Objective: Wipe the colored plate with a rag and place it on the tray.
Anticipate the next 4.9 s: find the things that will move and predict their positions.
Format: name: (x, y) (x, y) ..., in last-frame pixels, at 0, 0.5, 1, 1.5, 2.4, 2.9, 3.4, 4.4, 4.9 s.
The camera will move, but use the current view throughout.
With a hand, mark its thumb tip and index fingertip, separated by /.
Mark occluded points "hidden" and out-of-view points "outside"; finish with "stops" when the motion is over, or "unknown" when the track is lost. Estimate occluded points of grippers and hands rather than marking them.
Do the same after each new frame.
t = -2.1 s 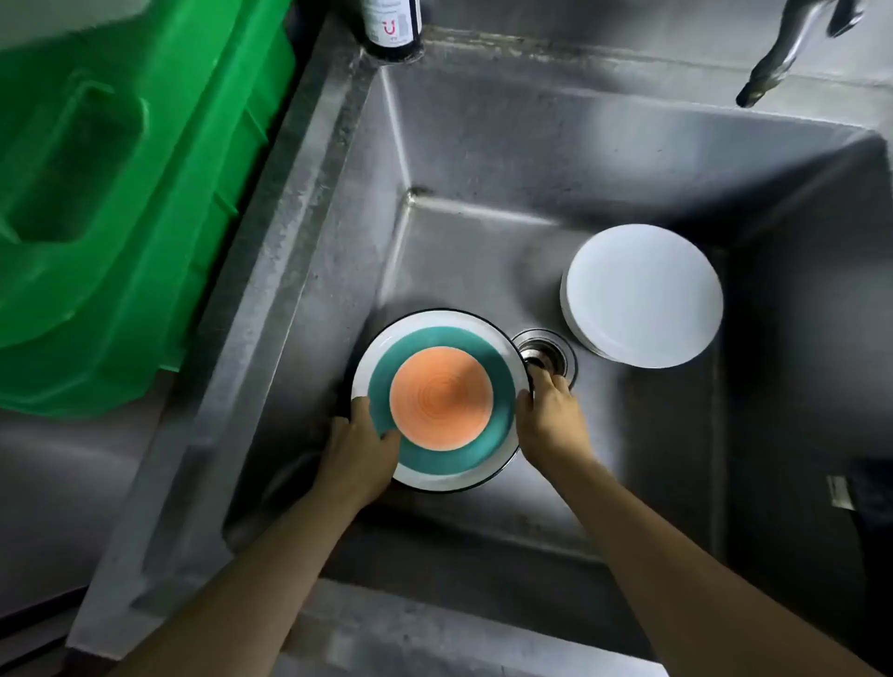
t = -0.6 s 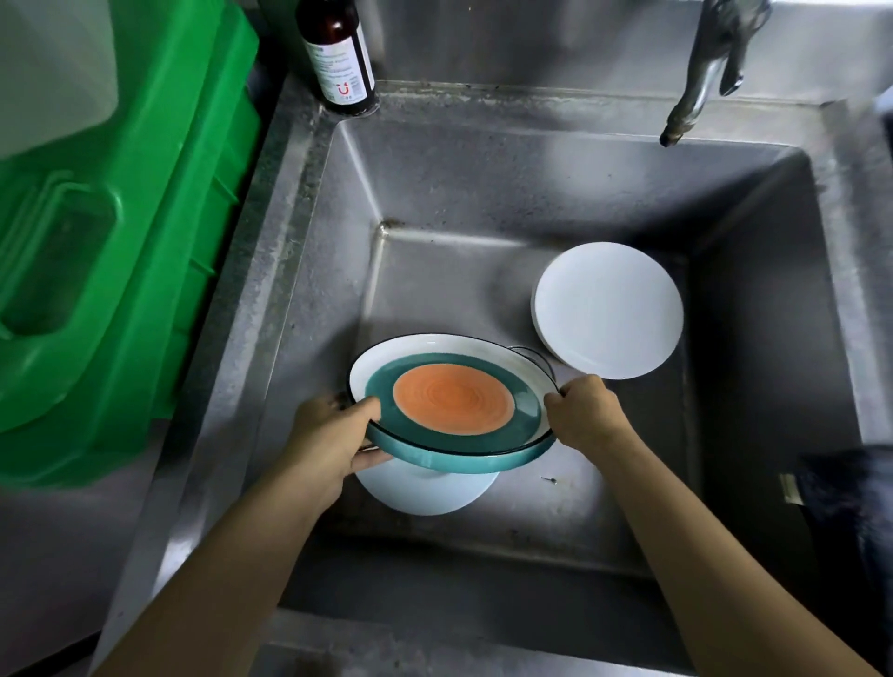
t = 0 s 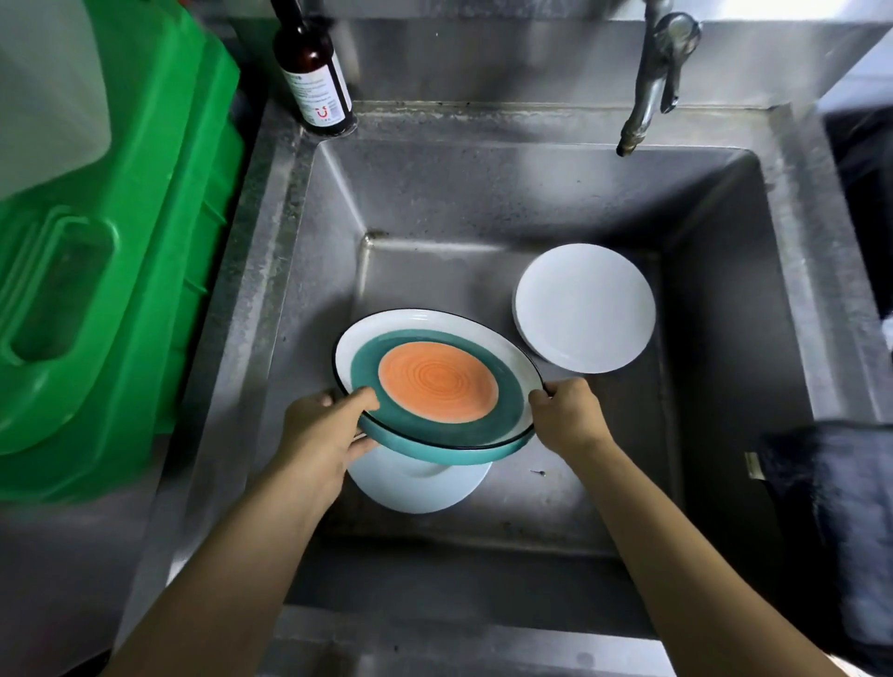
teal and orange plate: (438, 384) (490, 402) (594, 400) (627, 397) (798, 471) (766, 432) (669, 361) (863, 440) (834, 486)
dark gray rag: (830, 523) (830, 523) (830, 523) (819, 488) (617, 310) (584, 309) (571, 440) (694, 278) (634, 285)
left hand: (375, 409)/(374, 393) (445, 455)/(442, 401) (525, 458)/(527, 395) (543, 469)/(550, 405) (640, 558)/(669, 497) (639, 504)/(671, 415) (537, 436)/(575, 370) (683, 567)/(755, 457) (649, 605)/(696, 474)
right hand: (544, 398)/(548, 418) (607, 433)/(597, 454) (792, 527)/outside (886, 569)/outside (730, 377)/(728, 288) (707, 401)/(659, 293) (739, 517)/(645, 467) (828, 338)/(830, 238) (752, 375)/(737, 250)

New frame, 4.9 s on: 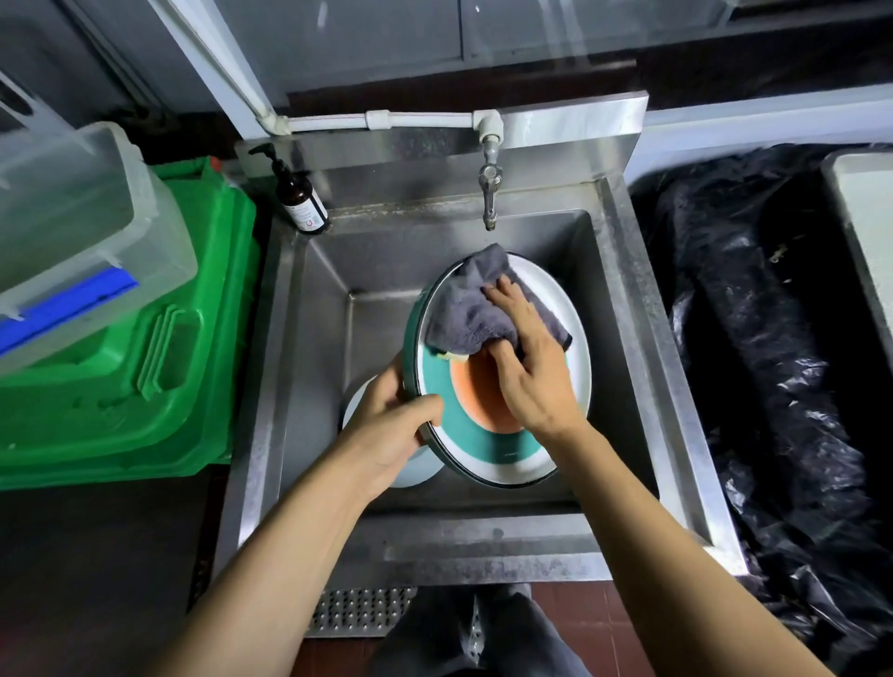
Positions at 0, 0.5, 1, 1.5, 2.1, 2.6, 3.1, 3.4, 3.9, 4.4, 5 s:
teal and orange plate: (498, 370) (492, 362) (474, 356) (459, 349) (479, 353) (489, 351) (475, 352) (453, 373) (458, 336) (459, 363) (472, 325)
dark gray rag: (481, 307) (455, 337) (456, 368) (511, 402) (493, 288) (554, 273) (551, 274) (479, 275) (559, 268) (497, 268) (582, 266)
left hand: (441, 420)/(452, 373) (436, 414)/(441, 360) (414, 407)/(424, 357) (405, 406)/(411, 365) (414, 415)/(418, 374) (416, 418)/(423, 381) (400, 346)/(395, 331) (436, 271)/(406, 277) (388, 247)/(353, 302) (430, 270)/(412, 273) (371, 253)/(361, 321)
right hand: (491, 339)/(484, 290) (474, 356)/(454, 308) (482, 402)/(450, 373) (552, 404)/(525, 396) (548, 289)/(519, 243) (532, 275)/(576, 250) (543, 264)/(555, 266) (475, 281)/(472, 235) (557, 261)/(560, 256) (506, 272)/(504, 223) (586, 250)/(588, 257)

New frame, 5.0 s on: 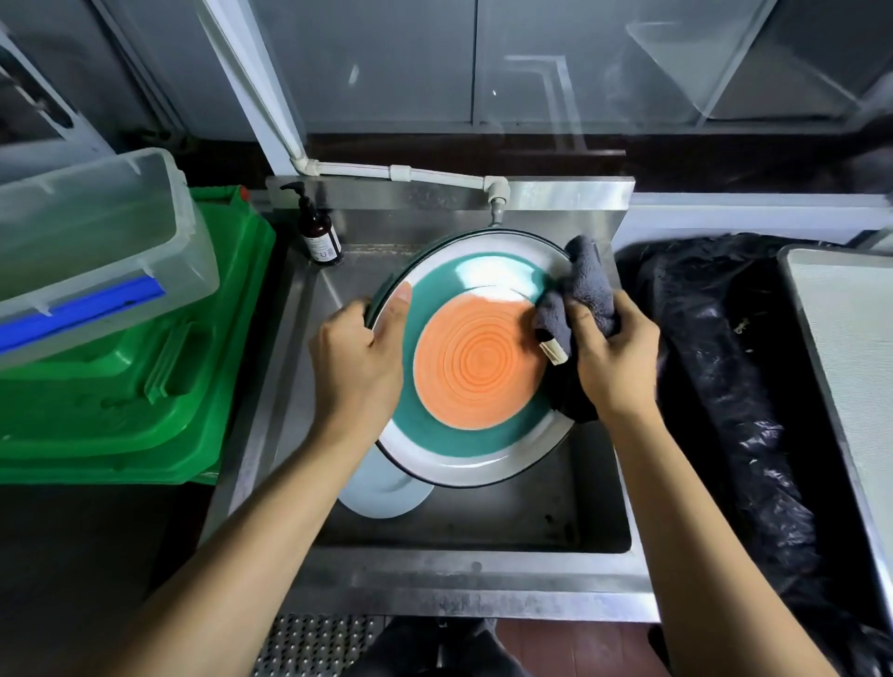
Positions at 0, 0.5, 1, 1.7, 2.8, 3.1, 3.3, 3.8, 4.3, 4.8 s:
teal and orange plate: (479, 359) (458, 406) (466, 340) (440, 409) (450, 365) (444, 370) (443, 370) (439, 385) (444, 411) (439, 414)
dark gray rag: (575, 318) (501, 316) (576, 324) (509, 323) (496, 333) (448, 375) (457, 423) (475, 343) (515, 352) (464, 317)
left hand: (400, 288)/(384, 346) (461, 301)/(439, 302) (371, 275)/(364, 330) (445, 295)/(403, 312) (372, 286)/(406, 364) (417, 336)/(420, 355) (403, 365)/(411, 363) (399, 409)/(409, 389) (404, 447)/(412, 416) (405, 452)/(414, 423)
right hand: (579, 305)/(580, 311) (508, 324)/(510, 281) (581, 309)/(583, 317) (507, 323)/(511, 286) (501, 355)/(519, 310) (468, 393)/(476, 347) (464, 436)/(459, 380) (462, 358)/(500, 314) (523, 349)/(524, 322) (470, 346)/(483, 299)

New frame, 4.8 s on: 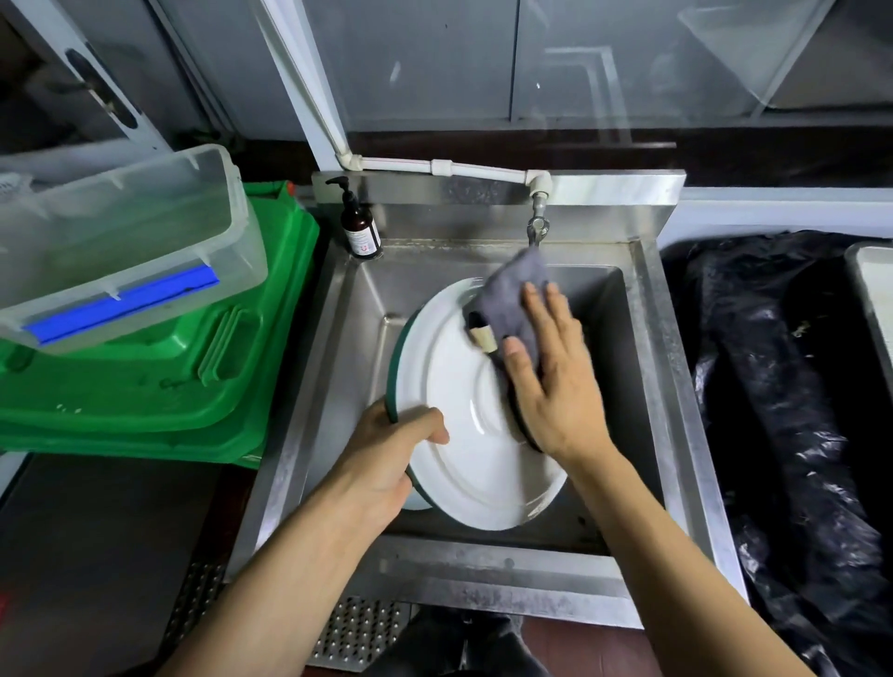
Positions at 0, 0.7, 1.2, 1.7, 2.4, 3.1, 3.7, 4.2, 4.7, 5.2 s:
teal and orange plate: (481, 405) (488, 392) (488, 380) (476, 355) (487, 354) (486, 381) (498, 397) (463, 313) (480, 323) (537, 355)
dark gray rag: (508, 310) (550, 330) (493, 313) (484, 388) (504, 333) (533, 320) (522, 315) (533, 367) (520, 376) (631, 408)
left hand: (447, 441)/(456, 413) (464, 434)/(474, 411) (463, 422)/(468, 407) (445, 378)/(451, 363) (458, 408)/(465, 379) (458, 427)/(458, 412) (462, 429)/(461, 411) (434, 361)/(438, 330) (455, 370)/(453, 353) (503, 385)/(502, 354)
right hand: (513, 338)/(527, 292) (517, 352)/(539, 306) (489, 354)/(485, 303) (501, 428)/(480, 389) (497, 368)/(494, 318) (544, 300)/(534, 278) (537, 281)/(513, 284) (538, 395)/(549, 359) (507, 417)/(516, 368) (660, 442)/(663, 407)

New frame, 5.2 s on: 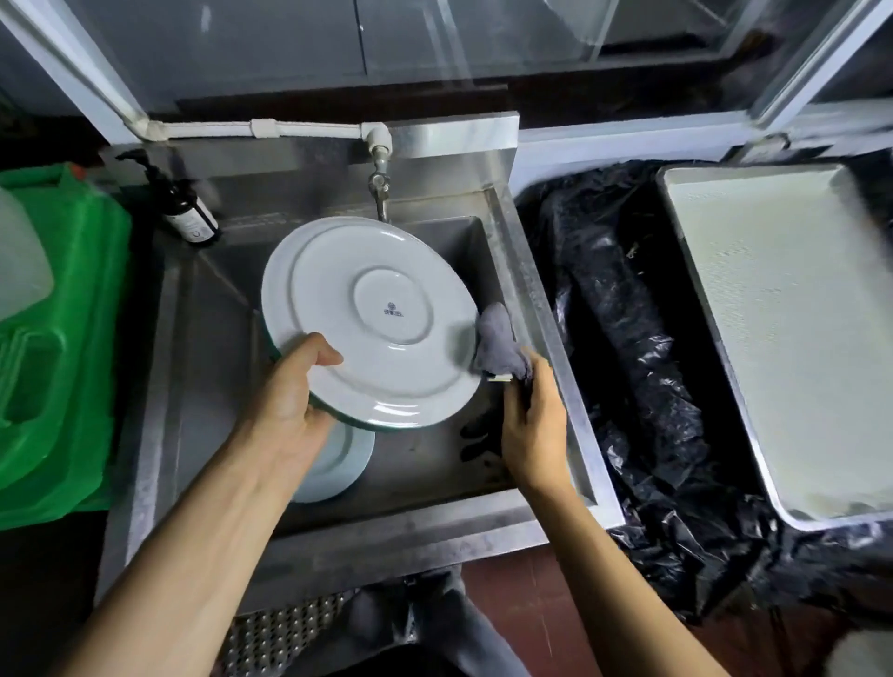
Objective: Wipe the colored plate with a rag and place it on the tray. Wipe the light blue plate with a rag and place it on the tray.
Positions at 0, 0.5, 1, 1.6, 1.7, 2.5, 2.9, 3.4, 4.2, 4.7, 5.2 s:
teal and orange plate: (374, 321) (407, 345) (415, 333) (404, 351) (409, 348) (478, 344) (607, 347) (803, 381) outside (887, 398) (887, 402)
dark gray rag: (500, 352) (552, 394) (551, 414) stops
left hand: (343, 359)/(336, 327) (369, 372)/(365, 339) (332, 326)/(341, 324) (258, 338)/(274, 340) (249, 345)/(250, 331) (384, 337)/(380, 311) (526, 322)/(515, 297) (730, 353)/(713, 332) (863, 376)/(837, 374) (840, 381)/(835, 375) (796, 355)/(814, 343)
right hand: (513, 380)/(509, 347) (550, 426)/(554, 377) (517, 335)/(516, 292) (502, 300)/(504, 307) (509, 305)/(508, 317) (607, 329)/(597, 334) (756, 360)/(732, 370) outside outside outside (880, 367)/(873, 346)

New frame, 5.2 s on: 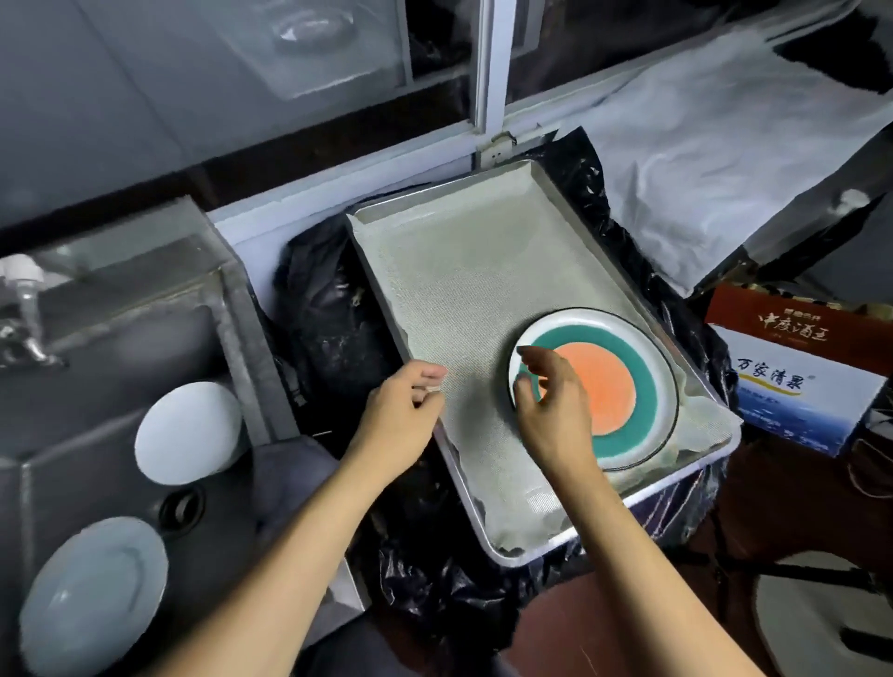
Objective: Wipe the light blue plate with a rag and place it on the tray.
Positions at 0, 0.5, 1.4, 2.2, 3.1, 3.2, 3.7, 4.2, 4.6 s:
light blue plate: (93, 596) (93, 596) (93, 596) (109, 592) (141, 581) (129, 572) (110, 583) (77, 579) (39, 571)
left hand: (433, 394)/(449, 375) (203, 505)/(216, 474) outside (42, 658)/(54, 661) (42, 626)/(39, 632) (31, 618)/(25, 627) outside outside outside
right hand: (526, 376)/(522, 354) (299, 441)/(284, 414) (26, 593)/(7, 580) (148, 543)/(153, 529) (178, 524)/(192, 537) (167, 516)/(182, 527) (153, 523)/(163, 539) (128, 526)/(123, 541) (117, 533)/(115, 555)

